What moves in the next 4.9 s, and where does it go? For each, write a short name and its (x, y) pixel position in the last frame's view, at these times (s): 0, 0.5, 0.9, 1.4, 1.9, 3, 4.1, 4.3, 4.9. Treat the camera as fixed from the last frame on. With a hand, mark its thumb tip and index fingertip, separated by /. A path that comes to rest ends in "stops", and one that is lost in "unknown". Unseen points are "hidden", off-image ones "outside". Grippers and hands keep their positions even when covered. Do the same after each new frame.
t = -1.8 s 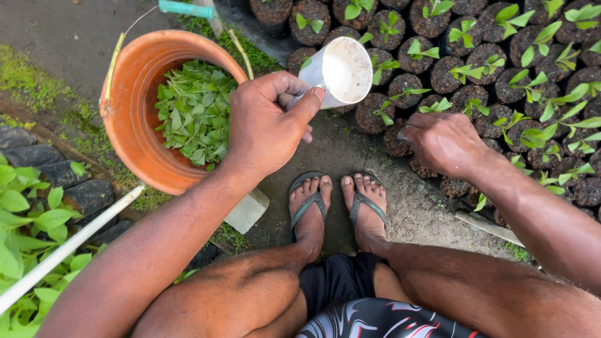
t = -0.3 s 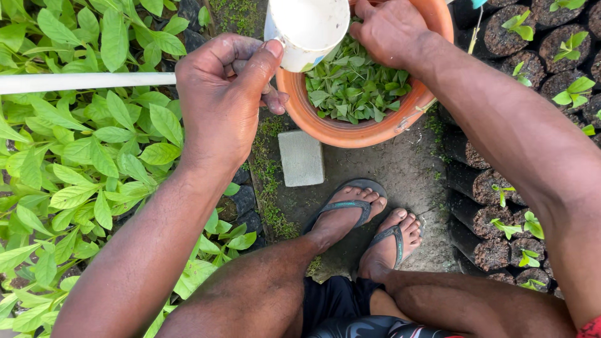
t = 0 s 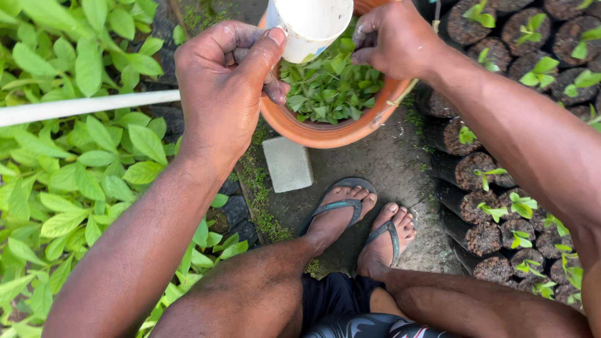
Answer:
white mug of powder: (308, 23) (435, 45) (534, 165) (550, 199) (552, 188) (600, 128) (296, 22) (309, 17) (445, 73)
green leafy cutting: (349, 49) (510, 79) (567, 181) (522, 206) (564, 253) (497, 242) (490, 242) stops
green leafy cutting: hidden hidden hidden hidden hidden hidden hidden (340, 64) (517, 76)
left hand: (277, 37)/(275, 51) (404, 67)/(395, 78) (513, 169)/(490, 169) (538, 208)/(516, 198) (534, 193)/(514, 191) (563, 133)/(537, 141) (268, 32)/(267, 44) (276, 23)/(274, 37) (416, 88)/(404, 97)
right hand: (358, 59)/(362, 47) (493, 99)/(497, 85) (586, 179)/(582, 168) (547, 212)/(545, 201) (583, 253)/(581, 243) (521, 252)/(518, 238) (330, 77)/(328, 49) (345, 70)/(344, 47) (544, 85)/(552, 76)

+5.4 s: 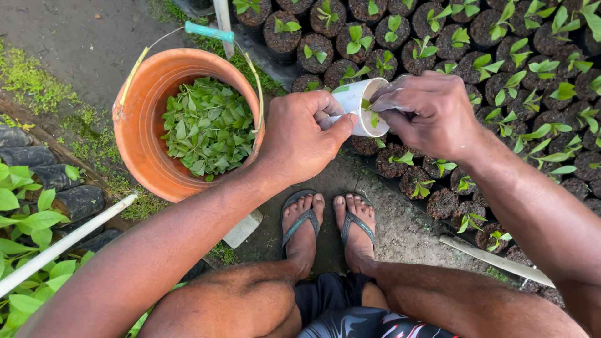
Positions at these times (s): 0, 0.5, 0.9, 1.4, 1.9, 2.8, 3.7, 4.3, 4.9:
white mug of powder: (362, 107) (398, 111) (447, 137) (449, 141) (448, 141) (432, 73) outside outside outside
orange bucket of cuttings: (190, 125) (190, 125) (190, 125) (190, 125) (190, 125) (190, 125) (237, 124) outside outside
green leafy cutting: (372, 113) (443, 136) (460, 212) (445, 211) (443, 212) (395, 168) stops
left hand: (352, 118)/(338, 125) (380, 121)/(370, 127) (426, 145)/(412, 149) (427, 148)/(413, 151) (426, 149)/(414, 154) (393, 91)/(385, 96) outside outside outside
right hand: (386, 112)/(381, 106) (494, 140)/(495, 133) (492, 220)/(492, 210) (475, 216)/(475, 212) (473, 219)/(481, 206) (418, 204)/(420, 193) (299, 144)/(302, 151) outside unknown

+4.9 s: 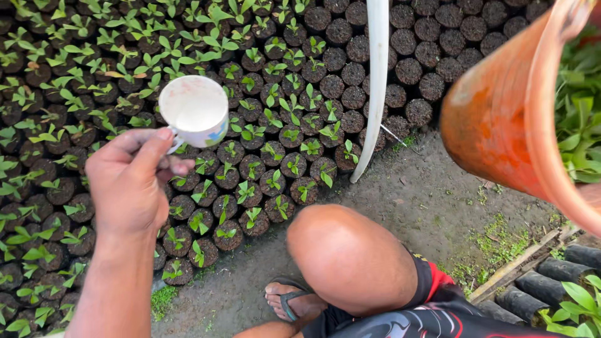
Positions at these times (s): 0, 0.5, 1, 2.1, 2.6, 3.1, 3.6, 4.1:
white mug of powder: (195, 112) (290, 81) (369, 64) (360, 65) (311, 72) (309, 84) (313, 87) (310, 92)
orange bucket of cuttings: (435, 171) (520, 178) (485, 195) (490, 217) stops
green leafy cutting: hidden hidden hidden hidden (484, 145) (378, 76) (362, 75) (317, 91)
left hand: (165, 133)/(169, 135) (265, 90)/(265, 96) (341, 67)/(340, 73) (340, 73)/(336, 76) (295, 77)/(293, 84) (296, 89)/(294, 96) (302, 94)/(298, 101) (303, 98)/(297, 106)

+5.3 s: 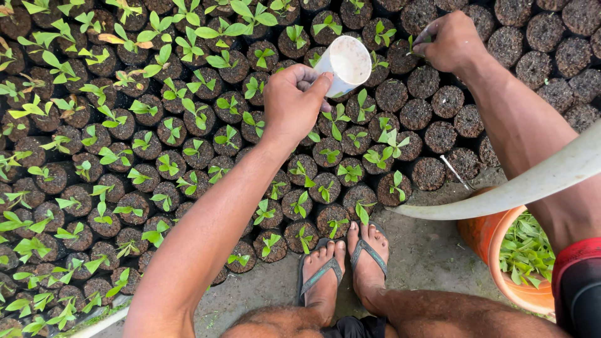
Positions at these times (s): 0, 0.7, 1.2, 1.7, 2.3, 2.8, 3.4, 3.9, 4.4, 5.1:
white mug of powder: (343, 66) (344, 69) (371, 69) (448, 90) (397, 60) (365, 50) (361, 77) (353, 81) (343, 73) (341, 69)
green leafy cutting: (411, 45) (409, 44) (396, 33) stops
green leafy cutting: hidden hidden hidden hidden (525, 209) (568, 177) (401, 64) (356, 84) (396, 45) (377, 77)
left hand: (329, 75)/(324, 85) (330, 79)/(325, 90) (356, 79)/(349, 88) (426, 95)/(414, 97) (388, 66)/(382, 72) (349, 56)/(344, 67) (347, 83)/(341, 90) (347, 88)/(339, 94) (331, 80)/(326, 87) (329, 77)/(323, 86)
right hand: (417, 51)/(418, 45) (413, 52)/(418, 47) (476, 65)/(483, 53) (529, 207)/(529, 195) (499, 213)/(504, 204) (556, 154)/(549, 150) (401, 71)/(400, 65) (371, 83)/(365, 77) (408, 47)/(407, 43) (391, 80)/(389, 71)

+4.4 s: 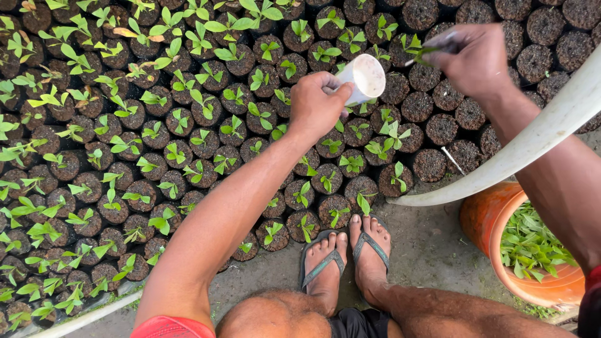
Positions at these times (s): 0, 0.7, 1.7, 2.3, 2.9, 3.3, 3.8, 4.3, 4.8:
white mug of powder: (362, 80) (360, 75) (364, 73) (376, 80) (375, 84) (371, 83) (348, 50) (345, 43) (347, 45)
green leafy cutting: (420, 54) (395, 84) stops
green leafy cutting: hidden hidden (420, 119) (423, 82) (386, 86) (390, 81) outside outside outside
left hand: (350, 86)/(344, 92) (349, 82)/(343, 91) (351, 79)/(345, 88) (365, 86)/(356, 93) (363, 91)/(355, 97) (361, 88)/(353, 94) (334, 58)/(331, 66) stops
right hand: (423, 57)/(421, 53) (403, 88)/(400, 80) (431, 123)/(429, 119) (425, 84)/(426, 76) (391, 83)/(389, 78) (383, 88)/(378, 79) outside outside outside

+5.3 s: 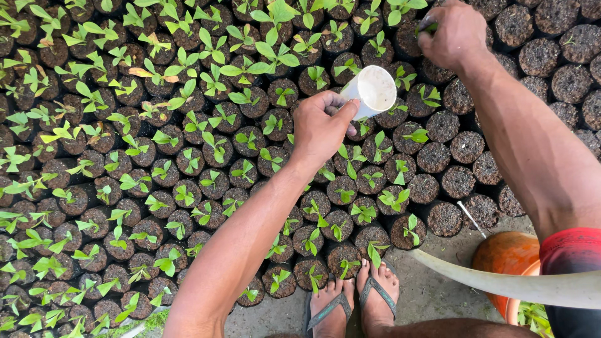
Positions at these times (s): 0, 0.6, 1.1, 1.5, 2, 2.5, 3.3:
white mug of powder: (370, 92) (394, 98) (492, 158) (510, 180) (494, 176) (485, 170) (437, 142)
green leafy cutting: hidden hidden hidden hidden hidden (527, 241) (468, 135)
left hand: (355, 103)/(351, 111) (380, 108)/(371, 117) (476, 157)/(461, 160) (489, 178)/(476, 181) (477, 176)/(464, 178) (468, 172)/(454, 168) (423, 146)/(411, 149)
right hand: (427, 36)/(426, 27) (452, 47)/(467, 35) (579, 242)/(572, 228) (516, 248)/(509, 237) (524, 250)/(528, 240) (520, 247)/(522, 238) (492, 152)/(497, 140)

